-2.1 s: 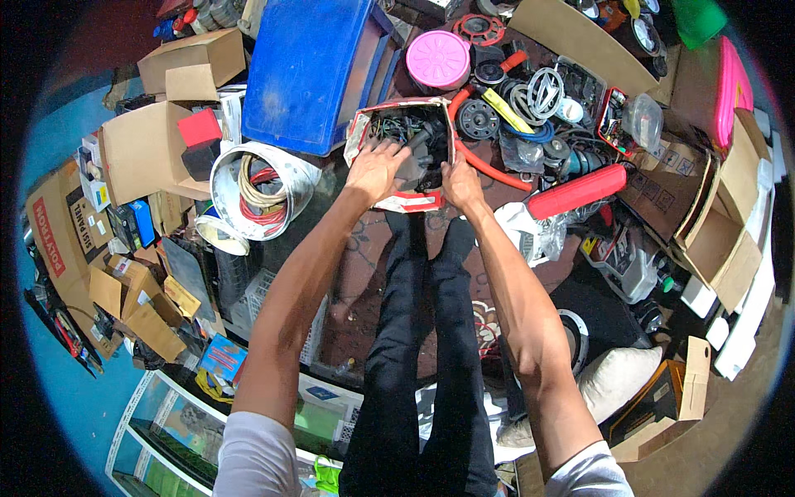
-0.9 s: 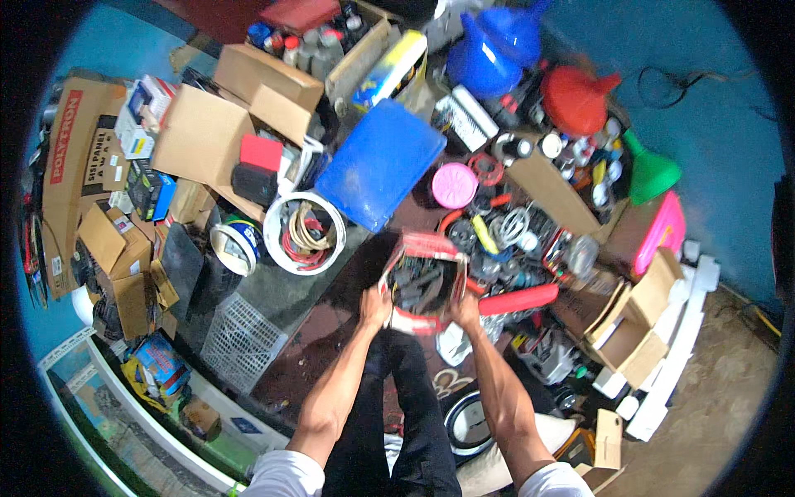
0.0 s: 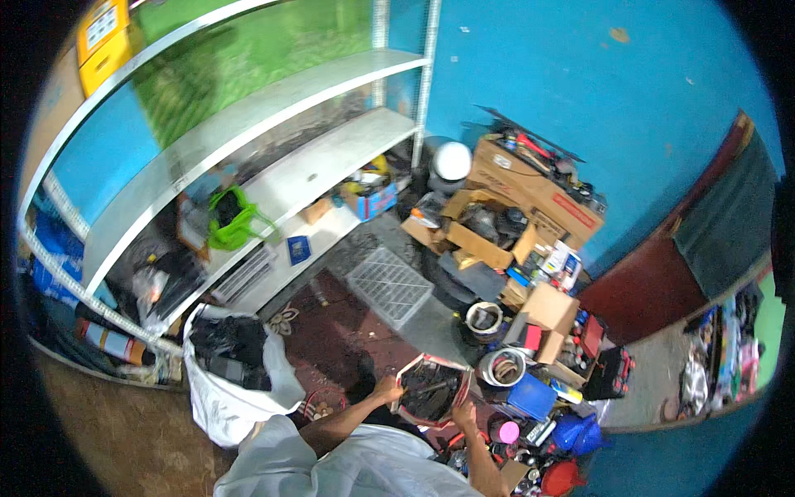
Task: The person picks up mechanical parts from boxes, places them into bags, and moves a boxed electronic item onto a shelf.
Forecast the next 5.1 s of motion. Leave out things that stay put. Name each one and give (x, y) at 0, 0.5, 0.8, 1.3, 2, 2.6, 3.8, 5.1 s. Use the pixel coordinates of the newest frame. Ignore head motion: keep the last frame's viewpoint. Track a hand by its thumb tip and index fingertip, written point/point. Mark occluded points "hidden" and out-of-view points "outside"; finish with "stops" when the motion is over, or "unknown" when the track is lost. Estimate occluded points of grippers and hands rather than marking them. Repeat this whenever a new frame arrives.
red and white Yuasa box of parts: (431, 390) (381, 346) (367, 321) (356, 246) (338, 217) (335, 218) stops
left hand: (404, 386)/(396, 387) (349, 341)/(343, 344) (340, 312)/(335, 313) (335, 240)/(333, 239) (322, 218)/(313, 215) (318, 214)/(322, 213) (307, 315)/(305, 319) (369, 339)/(368, 341)
right hand: (451, 406)/(455, 407) (404, 361)/(409, 364) (385, 339)/(390, 344) (369, 259)/(370, 258) (343, 224)/(348, 224) (337, 216)/(353, 216) (418, 341)/(418, 344) (418, 445)/(417, 442)

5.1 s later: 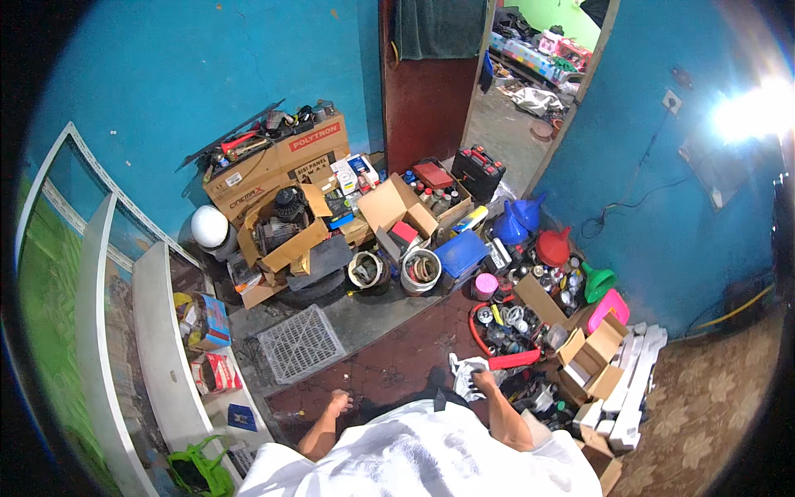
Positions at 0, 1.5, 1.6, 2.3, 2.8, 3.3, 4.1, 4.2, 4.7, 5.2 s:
flat red case: (404, 232) (404, 232) (406, 236) (434, 241) (475, 258) (476, 243) stops
dark grey plastic case: (391, 244) (391, 244) (391, 244) (410, 236) (457, 243) (453, 230) stops
left hand: (348, 392)/(350, 393) (401, 238)/(406, 232) (401, 241)/(406, 234) (403, 244)/(404, 238) (454, 253)/(445, 254) (392, 246)/(391, 249) (379, 229)/(369, 228) (380, 227)/(376, 226) (393, 253)/(391, 241) (406, 260)/(401, 249)
right hand: (472, 375)/(469, 375) (421, 233)/(422, 224) (421, 237)/(422, 229) (441, 241)/(444, 243) (482, 264)/(488, 263) (455, 227)/(458, 223) (426, 241)/(430, 233) (432, 236)/(433, 231) (431, 253)/(423, 250) (434, 259)/(424, 254)

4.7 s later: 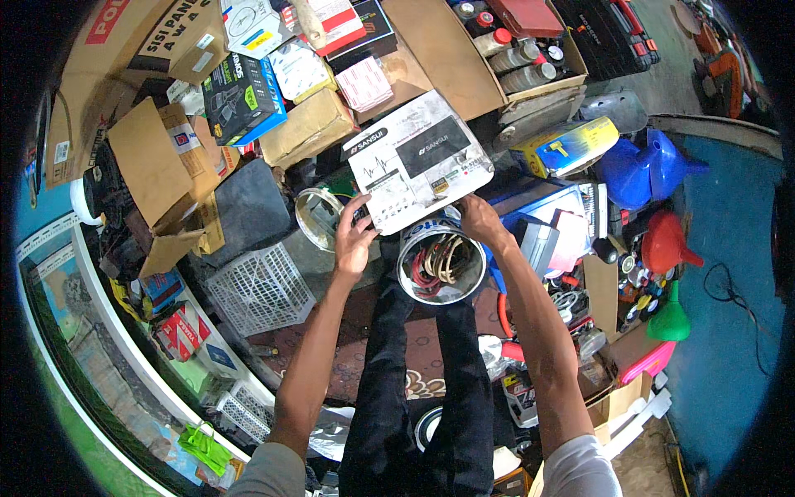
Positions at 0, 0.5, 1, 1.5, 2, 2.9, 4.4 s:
left hand: (368, 235)/(366, 198) (402, 226)/(394, 201) (397, 225)/(396, 194) (400, 222)/(399, 194) (404, 211)/(382, 192) (413, 213)/(393, 179) (371, 170)/(383, 166)
right hand: (463, 209)/(448, 194) (466, 232)/(446, 212) (472, 215)/(468, 193) (477, 218)/(469, 198) (481, 176)/(485, 174) (467, 197)/(480, 199) (459, 140)/(455, 138)

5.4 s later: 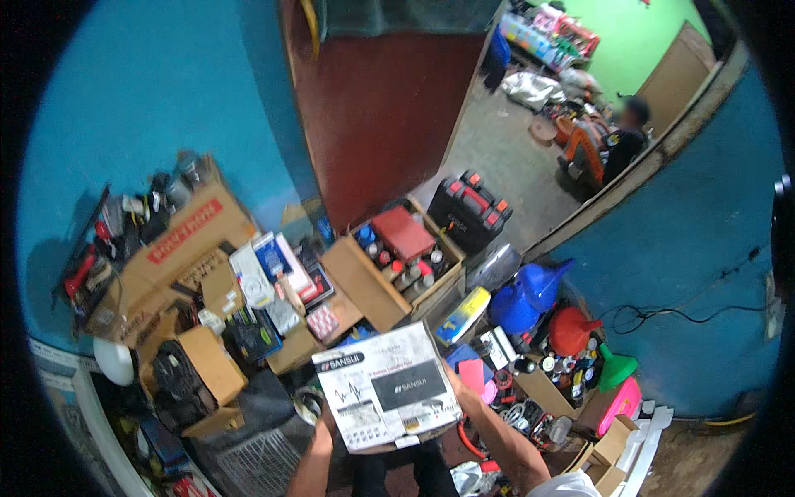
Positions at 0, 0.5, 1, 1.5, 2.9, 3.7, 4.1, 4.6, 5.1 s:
white Sansui cardboard box: (386, 386) outside outside hidden hidden outside outside outside outside
left hand: (330, 399)/(344, 392) (339, 431)/(368, 422) outside/(327, 496) unknown
right hand: (441, 359)/(423, 366) (494, 427)/(466, 427) (448, 449)/(417, 454) (417, 489)/outside outside outside outside outside outside

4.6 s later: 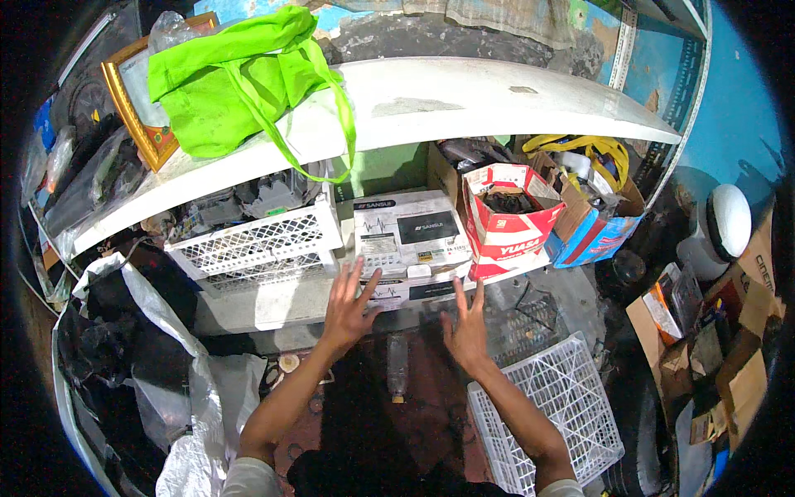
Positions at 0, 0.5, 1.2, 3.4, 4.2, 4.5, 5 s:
white Sansui cardboard box: (410, 245) (408, 230) (404, 196) hidden (415, 209) stops
left hand: (379, 307)/(377, 271) (375, 271)/(380, 237) (375, 227)/(379, 201) outside unknown
right hand: (454, 311)/(463, 278) (439, 285)/(436, 247) (438, 241)/(428, 202) unknown

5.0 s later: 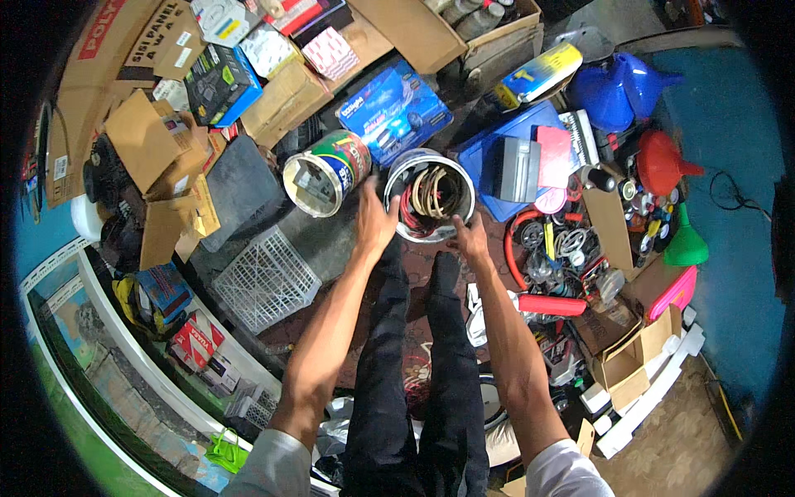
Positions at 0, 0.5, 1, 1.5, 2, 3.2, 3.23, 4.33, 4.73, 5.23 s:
white Avitex bucket of cables: (430, 196) (423, 247) (397, 325) (322, 357) (254, 380) (219, 372) stops
green paint bucket of parts: (325, 174) (325, 174) (325, 174) (325, 174) (325, 174) (325, 174) (325, 174) (327, 194) (358, 278) (271, 343)
left hand: (394, 200)/(376, 182) (384, 266)/(375, 247) (368, 359)/(347, 344) (318, 385)/(303, 378) (267, 398)/(258, 401) (236, 373)/(240, 371) (236, 367)/(240, 363) (318, 251)/(320, 245) (362, 290)/(355, 278) (292, 359)/(278, 352)
right hand: (454, 218)/(465, 212) (457, 267)/(459, 251) (424, 323)/(418, 305) (339, 367)/(336, 340) (257, 376)/(249, 364) (233, 363)/(220, 357) (232, 359)/(217, 352) (359, 193)/(363, 164) (391, 268)/(394, 252) (297, 329)/(286, 310)

